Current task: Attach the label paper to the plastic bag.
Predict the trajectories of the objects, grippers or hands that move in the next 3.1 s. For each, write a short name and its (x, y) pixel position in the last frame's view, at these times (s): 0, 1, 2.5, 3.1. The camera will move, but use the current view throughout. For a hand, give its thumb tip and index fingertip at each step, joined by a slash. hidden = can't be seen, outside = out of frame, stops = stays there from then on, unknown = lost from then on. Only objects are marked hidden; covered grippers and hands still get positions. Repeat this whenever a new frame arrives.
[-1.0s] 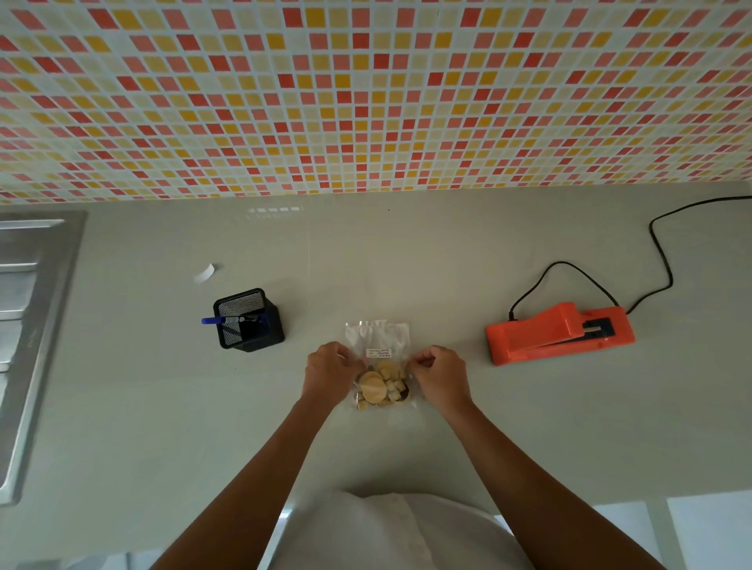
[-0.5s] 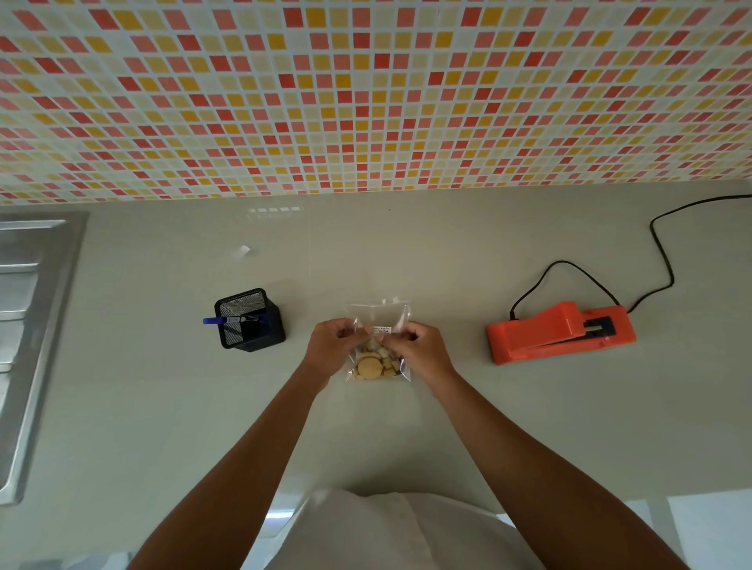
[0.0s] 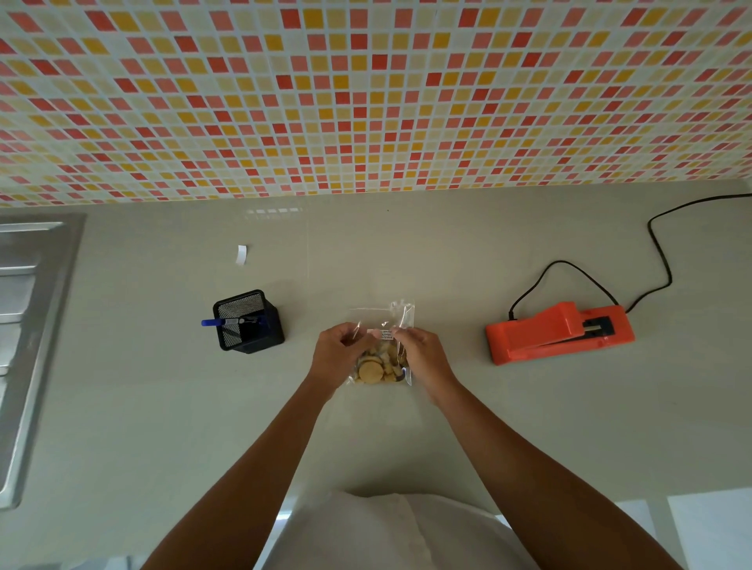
clear plastic bag of biscuits with label: (381, 349) (363, 291) (377, 294) (377, 294)
orange heat sealer: (559, 334) (559, 334) (563, 336) (538, 273)
left hand: (376, 333)/(368, 344) (346, 279)/(337, 282) (542, 374)/(532, 342) (518, 311)/(511, 275)
right hand: (392, 331)/(391, 347) (384, 283)/(385, 281) (647, 336)/(635, 330) (610, 269)/(606, 268)

